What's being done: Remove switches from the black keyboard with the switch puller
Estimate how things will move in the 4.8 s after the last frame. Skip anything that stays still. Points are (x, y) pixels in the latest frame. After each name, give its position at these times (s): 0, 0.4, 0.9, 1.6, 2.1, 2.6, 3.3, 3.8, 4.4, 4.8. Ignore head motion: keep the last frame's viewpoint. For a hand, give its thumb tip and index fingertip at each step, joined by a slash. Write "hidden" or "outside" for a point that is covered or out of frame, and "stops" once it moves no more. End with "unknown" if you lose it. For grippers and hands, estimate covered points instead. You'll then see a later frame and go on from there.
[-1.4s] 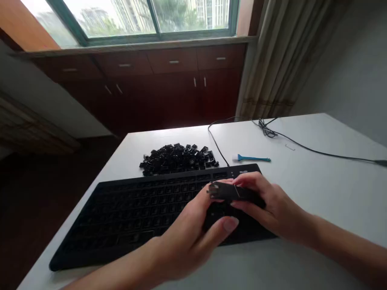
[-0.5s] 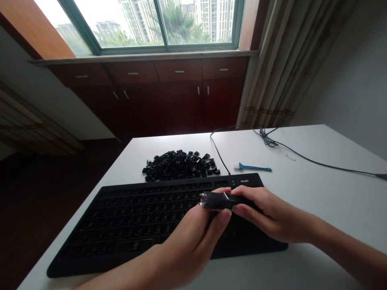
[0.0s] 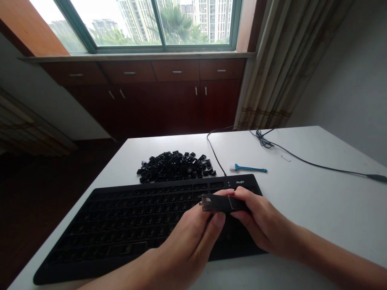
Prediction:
dark gray switch puller with wire loop: (228, 203) (230, 209) (222, 211) (272, 161) (274, 165) (272, 165) (265, 176) (261, 169) (254, 171) (229, 208)
left hand: (220, 216)/(229, 190) (222, 222)/(236, 194) (227, 231)/(232, 195) (230, 240)/(236, 211) (233, 246)/(241, 223) (239, 267)/(251, 241) (240, 268)/(250, 240) (239, 267)/(249, 242) (234, 251)/(242, 225) (231, 228)/(231, 190)
right hand: (236, 216)/(226, 203) (241, 217)/(232, 202) (234, 221)/(222, 209) (264, 164)/(262, 180) (264, 170)/(257, 155) (263, 170)/(262, 169) (257, 185)/(251, 182) (252, 178)/(251, 178) (246, 176)/(247, 187) (225, 225)/(229, 214)

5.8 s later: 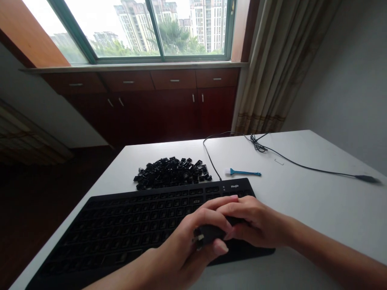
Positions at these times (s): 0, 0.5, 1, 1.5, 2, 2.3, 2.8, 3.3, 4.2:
dark gray switch puller with wire loop: (218, 232) (218, 241) (212, 244) (193, 197) (194, 196) (199, 207) (196, 226) (196, 237) (193, 208)
left hand: (225, 251)/(232, 234) (229, 265)/(236, 241) (225, 270)/(232, 245) (179, 199)/(195, 189) (176, 185)/(194, 185) (186, 187)/(201, 197) (197, 193)/(204, 218) (197, 199)/(206, 229) (180, 187)/(198, 198)
right hand: (228, 241)/(215, 231) (231, 245)/(214, 232) (227, 251)/(212, 232) (237, 184)/(224, 181) (238, 211)/(236, 203) (235, 202)/(232, 193) (231, 195)/(229, 189) (203, 187)/(198, 184) (234, 191)/(231, 185)

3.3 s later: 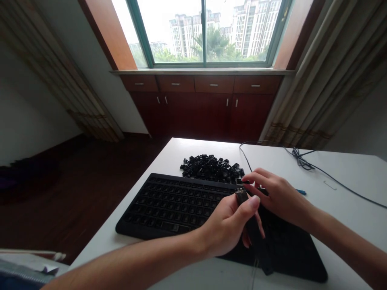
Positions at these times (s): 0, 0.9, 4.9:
dark gray switch puller with wire loop: (254, 229) (251, 203) hidden
left hand: (257, 196)/(261, 226) (241, 181)/(252, 196) (282, 231)/(262, 213)
right hand: (250, 188)/(243, 183) (282, 200)/(279, 194) unknown

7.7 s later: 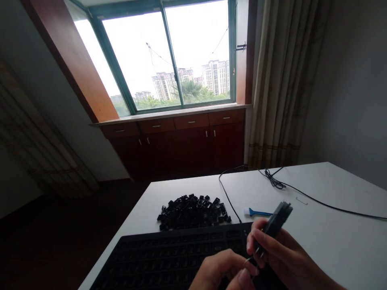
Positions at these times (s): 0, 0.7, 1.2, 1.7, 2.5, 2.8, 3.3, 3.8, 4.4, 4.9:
dark gray switch puller with wire loop: (272, 230) (272, 229) (272, 230) (272, 231) (271, 233) (272, 234) (271, 231) (293, 209) (287, 211) (283, 213)
right hand: (257, 231)/(254, 238) (257, 233)/(253, 238) (255, 237)/(251, 242) (255, 241)/(250, 246) (253, 243)/(249, 245) (253, 244)/(248, 245) (254, 243)/(249, 244) (279, 202)/(269, 208) (272, 209)/(261, 206) (273, 210)/(267, 211)

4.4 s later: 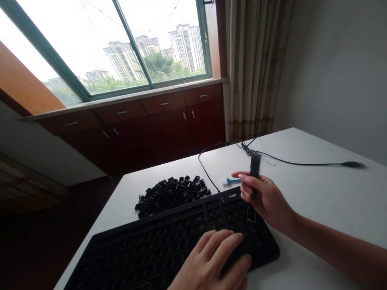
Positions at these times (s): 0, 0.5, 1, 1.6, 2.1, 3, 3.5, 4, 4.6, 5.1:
dark gray switch puller with wire loop: (255, 175) (251, 178) (252, 183) (247, 185) (244, 191) (244, 197) (246, 189) (244, 193) (262, 201) (259, 201)
left hand: (242, 271)/(246, 258) (240, 270)/(248, 257) (240, 272)/(249, 253) (236, 271)/(246, 251) (235, 267)/(244, 251) (238, 266)/(247, 257) (238, 271)/(244, 249) (237, 270)/(245, 249) (238, 274)/(246, 246) (239, 278)/(248, 249)
right hand: (242, 176)/(233, 175) (242, 176)/(237, 179) (239, 178)/(249, 197) (237, 180)/(242, 197) (234, 192)/(239, 207) (233, 199)/(236, 211) (237, 191)/(245, 208) (233, 194)/(243, 211) (249, 200)/(252, 209) (247, 201)/(249, 212)

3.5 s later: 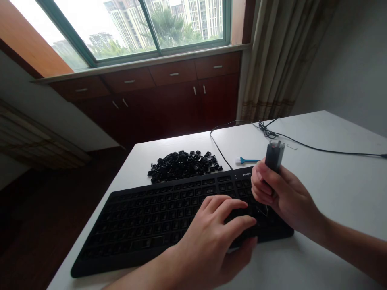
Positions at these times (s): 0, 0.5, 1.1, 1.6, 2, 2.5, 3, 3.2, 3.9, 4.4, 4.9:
dark gray switch puller with wire loop: (272, 165) (268, 169) (290, 179) (288, 180) (268, 189) (222, 223) (217, 222) (220, 229) (213, 214) (265, 168) (278, 168)
left hand: (251, 240)/(259, 223) (250, 240)/(259, 223) (250, 243)/(261, 220) (252, 246)/(262, 223) (252, 244)/(255, 215) (235, 249)/(246, 195) (236, 231)/(255, 202) (249, 243)/(254, 196) (244, 235)/(244, 187) (243, 228)/(251, 215) (249, 248)/(263, 236)
right hand: (260, 166)/(267, 185) (255, 170)/(263, 188) (274, 178)/(274, 187) (272, 178)/(272, 189) (254, 197)/(252, 202) (235, 233)/(213, 223) (239, 230)/(215, 219) (236, 239)/(215, 225) (226, 233)/(211, 225) (259, 176)/(259, 188) (264, 167)/(272, 189)

